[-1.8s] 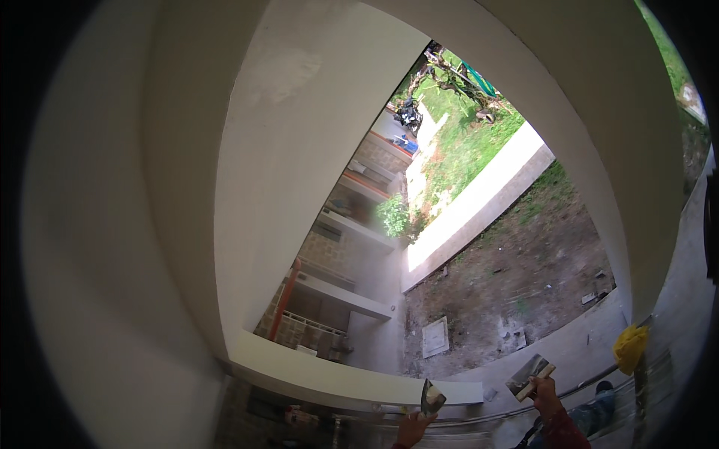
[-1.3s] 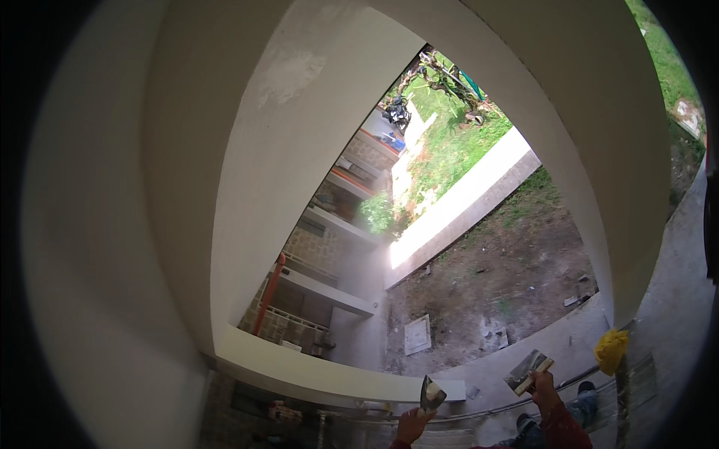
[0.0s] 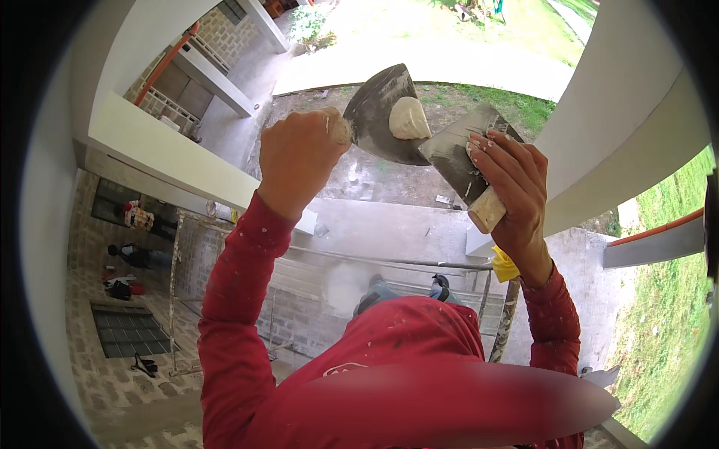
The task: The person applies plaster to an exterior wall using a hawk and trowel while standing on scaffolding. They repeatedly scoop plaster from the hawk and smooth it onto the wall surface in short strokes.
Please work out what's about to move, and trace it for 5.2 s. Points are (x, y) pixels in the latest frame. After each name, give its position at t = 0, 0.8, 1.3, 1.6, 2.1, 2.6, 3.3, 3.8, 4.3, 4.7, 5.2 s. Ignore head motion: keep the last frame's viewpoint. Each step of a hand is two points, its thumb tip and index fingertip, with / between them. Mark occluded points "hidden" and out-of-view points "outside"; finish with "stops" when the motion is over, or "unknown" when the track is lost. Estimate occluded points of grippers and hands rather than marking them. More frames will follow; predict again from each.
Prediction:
triangular putty knife with plaster: (388, 118) (382, 184) (360, 260) (362, 271) (359, 259) (367, 262) (365, 260) (395, 173) (370, 154) (381, 216) (367, 241)
rectangular scraper with wooden grip: (474, 163) outside outside hidden hidden outside hidden (513, 97) (499, 100) outside hidden
left hand: (345, 144)/(335, 118) (360, 210)/(349, 206) (354, 285)/(346, 283) (357, 292)/(350, 295) (357, 281)/(342, 284) (362, 286)/(350, 285) (362, 289)/(349, 280) (375, 197)/(366, 193) (361, 178)/(349, 173) (372, 241)/(364, 238) (361, 269)/(350, 265)
right hand: (474, 183)/(470, 150) outside unknown

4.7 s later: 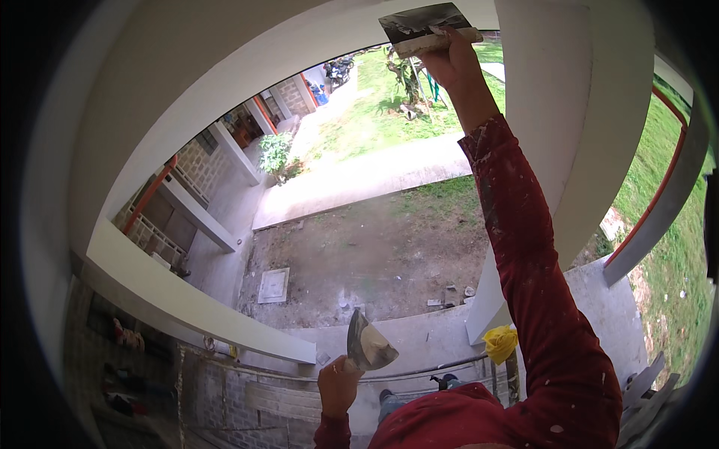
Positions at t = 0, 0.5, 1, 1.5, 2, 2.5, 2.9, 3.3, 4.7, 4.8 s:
triangular putty knife with plaster: (367, 343) (361, 366) (379, 326) (356, 295) (339, 355) (321, 374) (336, 345) (355, 292) (341, 311) (349, 326)
rectangular scraper with wooden grip: (429, 29) (437, 18) (474, 137) (425, 267) (418, 33) (420, 14) (509, 45) (419, 308) (424, 65) (411, 42)
left hand: (364, 367)/(356, 365) (362, 391)/(351, 389) (369, 349)/(360, 343) (346, 321)/(337, 317) (341, 380)/(331, 374) (327, 398)/(316, 395) (333, 369)/(323, 361) (349, 324)/(340, 321) (326, 345)/(315, 337) (338, 356)/(328, 353)
right hand: (437, 24)/(430, 19) (449, 15)/outside (484, 189)/(477, 138) (427, 285)/(409, 264) (432, 26)/(421, 23) (431, 4)/(422, 2) (539, 53)/(520, 35) (417, 332)/(401, 310) (432, 64)/(426, 54) (419, 36)/(412, 30)

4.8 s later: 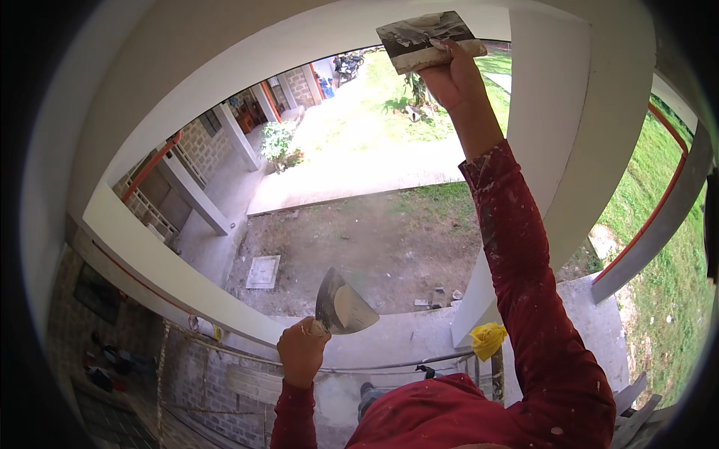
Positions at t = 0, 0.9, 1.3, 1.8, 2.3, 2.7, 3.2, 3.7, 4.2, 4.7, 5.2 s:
triangular putty knife with plaster: (342, 305) (337, 368) (346, 351) (343, 283) (349, 336) (340, 360) (354, 343) (350, 362) (367, 332) (319, 292) (268, 361)
rectangular scraper with wooden grip: (429, 42) (419, 17) (478, 28) (397, 283) (423, 36) (426, 23) (481, 62) (442, 24) (514, 50) (397, 252) (386, 40)
left hand: (328, 335)/(319, 331) (338, 391)/(328, 392) (343, 374)/(334, 373) (323, 314)/(314, 307) (344, 358)/(335, 355) (340, 383)/(331, 383) (350, 366)/(343, 364) (350, 386)/(336, 380) (357, 353)/(348, 351) (316, 310)/(309, 301) (271, 389)/(263, 384)
right hand: (438, 37)/(431, 31) (430, 12)/(425, 4) (513, 30)/(494, 10) (400, 300)/(377, 278) (429, 31)/(427, 22) (434, 18)/(430, 2) (502, 65)/(495, 49) (452, 22)/(448, 12) (548, 62)/(531, 35) (401, 270)/(386, 246) (390, 30)/(383, 31)

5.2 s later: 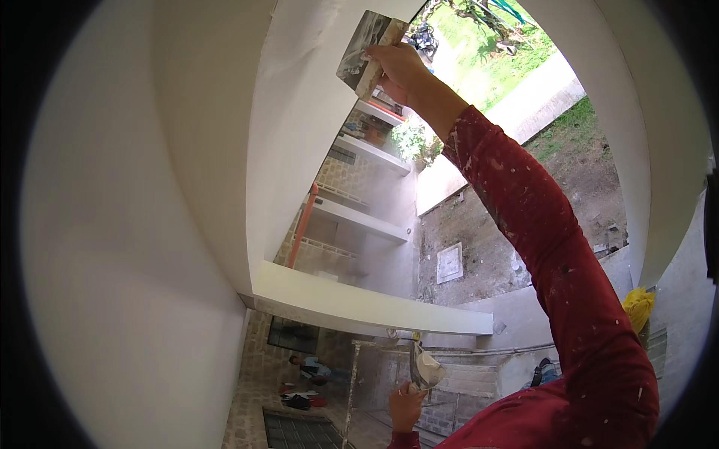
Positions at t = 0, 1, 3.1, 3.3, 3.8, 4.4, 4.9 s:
triangular putty knife with plaster: (425, 367) (432, 370) (513, 311) (506, 330) (448, 288) (436, 263) (499, 322)
rectangular scraper with wooden grip: (371, 53) (356, 26) (606, 272) (624, 321) (512, 283) (476, 284) (479, 57)
left hand: (426, 391)/(420, 387) (434, 393)/(422, 387) (498, 328)/(499, 330) (495, 347)/(497, 349) (436, 307)/(432, 303) (422, 287)/(419, 281) (482, 341)/(478, 336)
right hand: (362, 46)/(362, 46) (350, 15)/(353, 12) (608, 294)/(606, 277) (618, 321)/(615, 321) (512, 293)/(509, 277) (491, 286)/(468, 275) (462, 65)/(467, 27)

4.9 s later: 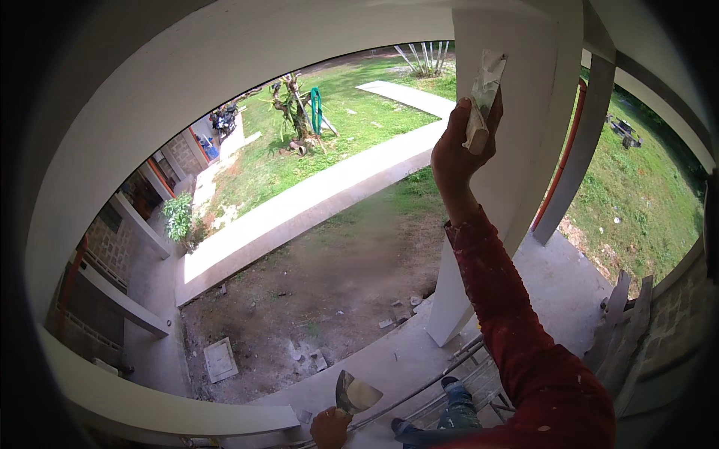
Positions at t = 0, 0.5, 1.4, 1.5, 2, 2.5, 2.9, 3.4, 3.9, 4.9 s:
triangular putty knife with plaster: (355, 394) (317, 429) (297, 426) (301, 430) (293, 446) (312, 441) outside (264, 381) (267, 354) (245, 416)
rectangular scraper with wooden grip: (483, 101) (448, 22) (389, 47) (454, 39) (201, 86) (476, 35) (208, 66) (300, 368) (335, 307) (369, 43)
left hand: (348, 418)/(337, 416) (318, 447)/(307, 448) (303, 448)/outside outside outside outside outside (277, 410)/(266, 410) (241, 392)/(232, 389) (251, 448)/(239, 446)
right hand: (464, 100)/(489, 83) (413, 19)/(460, 8) (375, 48)/(412, 22) (416, 41)/(433, 36) (185, 111)/(236, 42) (452, 24)/(455, 28) (172, 92)/(250, 23) (313, 384)/(279, 381) (350, 322)/(318, 305) (330, 54)/(365, 32)

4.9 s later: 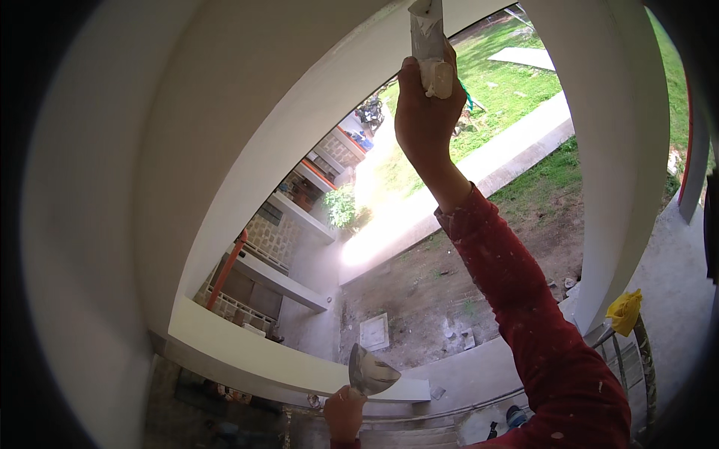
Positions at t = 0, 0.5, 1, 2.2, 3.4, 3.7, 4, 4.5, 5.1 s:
triangular putty knife with plaster: (370, 372) (345, 402) (384, 400) (376, 319) (348, 393) (368, 356) (435, 338) (454, 325) (467, 294)
rectangular scraper with wooden grip: (429, 47) (272, 174) outside (424, 288) (266, 181) (397, 347) (474, 303) (515, 331) (558, 250)
left hand: (363, 399)/(353, 396) (343, 425)/(338, 426) (379, 427)/(375, 420) (371, 347)/(358, 343) (352, 420)/(344, 416) (384, 384)/(376, 380) (417, 364)/(410, 363) (446, 354)/(436, 353) (450, 329)/(439, 329)
right hand: (404, 68)/(422, 39) (280, 194)/(279, 148) (480, 2)/(488, 2) (431, 294)/(405, 296) (274, 214)/(274, 163) (410, 351)/(381, 338) (485, 313)/(462, 302) (528, 340)/(506, 335) (563, 269)/(547, 239)

